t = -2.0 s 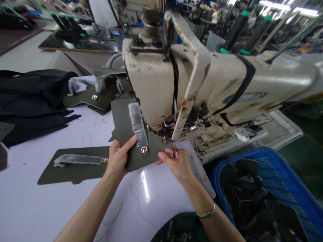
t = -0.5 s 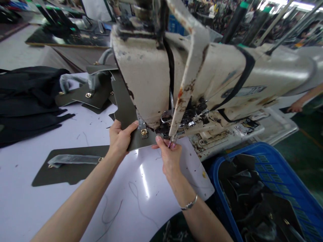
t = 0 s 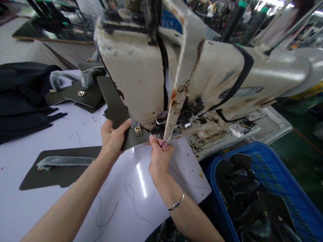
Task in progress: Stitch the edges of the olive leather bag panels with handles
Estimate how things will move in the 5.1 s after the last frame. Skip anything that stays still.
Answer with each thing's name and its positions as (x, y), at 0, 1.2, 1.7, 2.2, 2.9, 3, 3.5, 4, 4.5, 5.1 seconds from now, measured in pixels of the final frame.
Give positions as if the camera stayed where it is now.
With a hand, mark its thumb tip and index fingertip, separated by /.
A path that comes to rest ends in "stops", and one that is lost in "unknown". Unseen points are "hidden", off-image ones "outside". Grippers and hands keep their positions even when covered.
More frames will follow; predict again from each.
olive leather panel with wrapped handle: (123, 118) hidden (102, 172) (111, 163) (108, 171) (108, 171) (108, 171) (108, 171) (108, 171) (131, 166)
olive leather panel with wrapped handle: hidden hidden (118, 128) (118, 128) (126, 130) (122, 120) (118, 122) (84, 26) (92, 60) (92, 60)
pink thread snips: (163, 143) (167, 141) (168, 146) (171, 139) (142, 160) (140, 151) (138, 141) (132, 158) (174, 145) (175, 143)
right hand: (152, 136)/(154, 149) (154, 136)/(156, 143) (159, 144)/(164, 158) (158, 138)/(164, 146) (138, 143)/(125, 155) (141, 137)/(127, 144) (141, 130)/(133, 132) (130, 144)/(120, 151) (167, 143)/(169, 153) (160, 148)/(161, 148)

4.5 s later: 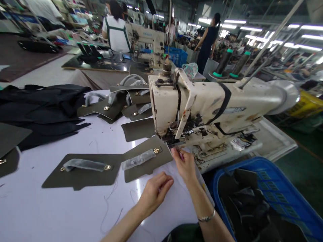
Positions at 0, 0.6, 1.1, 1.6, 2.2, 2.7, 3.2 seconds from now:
olive leather panel with wrapped handle: (144, 158) (152, 158) (154, 157) (158, 155) (165, 153) (164, 152) (157, 153)
left hand: (170, 180)/(172, 180) (163, 163)/(166, 173) (164, 161)/(166, 168) (165, 160)/(166, 165) (166, 159)/(167, 166) (168, 160)/(167, 166) (142, 175)/(145, 174)
right hand: (173, 150)/(174, 160) (168, 153)/(168, 154) (170, 151)/(172, 159) (167, 152)/(170, 154) (174, 151)/(172, 157) (169, 156)/(170, 166) (168, 155)/(171, 168)

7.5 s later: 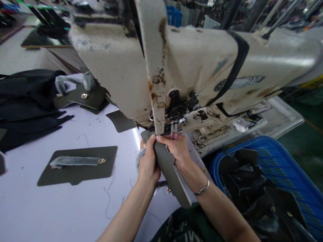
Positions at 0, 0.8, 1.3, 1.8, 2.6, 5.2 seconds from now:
olive leather panel with wrapped handle: (167, 168) (160, 167) (162, 168) (163, 168) (161, 162) (140, 146)
pink thread snips: (174, 132) (175, 139) (174, 145) (177, 144) (175, 136) (170, 133)
left hand: (155, 136)/(151, 134) (124, 174)/(130, 169) (161, 155)/(159, 151) (160, 155)/(156, 148) (157, 143)/(156, 140) (145, 121)/(147, 119)
right hand: (156, 136)/(159, 136) (157, 146)/(161, 150) (159, 147)/(161, 150) (165, 150)/(168, 155) (160, 138)/(166, 144) (157, 135)/(156, 140)

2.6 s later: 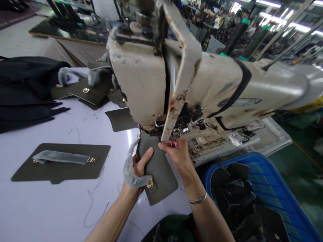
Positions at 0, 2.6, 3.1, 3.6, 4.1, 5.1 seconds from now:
olive leather panel with wrapped handle: (155, 168) (136, 149) (137, 150) (144, 153) (144, 149) (145, 149)
pink thread snips: (173, 143) (168, 139) (168, 140) (166, 144) (167, 146) (167, 143)
left hand: (154, 148)/(152, 144) (145, 124)/(147, 123) (147, 129)/(149, 128) (151, 138)/(152, 135) (153, 134)/(148, 125) (152, 133)/(147, 125)
right hand: (158, 143)/(163, 150) (155, 140)/(153, 145) (155, 141)/(154, 145) (148, 142)/(152, 146) (151, 144)/(153, 145) (152, 143)/(156, 142)

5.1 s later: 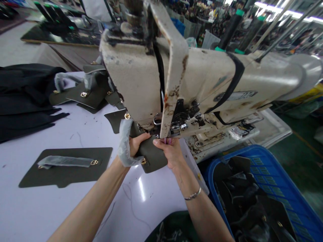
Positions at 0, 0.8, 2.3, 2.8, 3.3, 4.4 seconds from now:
olive leather panel with wrapped handle: (146, 148) (148, 145) (148, 141) (149, 143) (146, 141) (144, 142)
pink thread snips: (168, 141) (167, 144) (172, 138) (172, 141) (171, 141) (173, 150)
right hand: (153, 141)/(157, 141) (156, 143)/(158, 149) (160, 138)/(172, 146) (159, 143)/(163, 147) (156, 143)/(160, 146) (159, 149)/(158, 157)

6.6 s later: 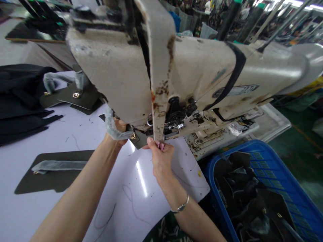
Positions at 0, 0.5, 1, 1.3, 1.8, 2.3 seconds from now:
olive leather panel with wrapped handle: (130, 132) (121, 126) (108, 139) (119, 157) (120, 162) (130, 159)
pink thread snips: (161, 145) (161, 141) (166, 142) (168, 143) (168, 148) (168, 144)
left hand: (127, 103)/(136, 110) (128, 103)/(129, 106) (127, 135)/(122, 135) (132, 148)/(129, 147) (137, 159)/(144, 168) (151, 152)/(146, 134)
right hand: (149, 137)/(144, 146) (149, 137)/(148, 151) (152, 138)/(155, 151) (155, 141)/(158, 151) (158, 144)/(155, 148) (158, 144)/(159, 152)

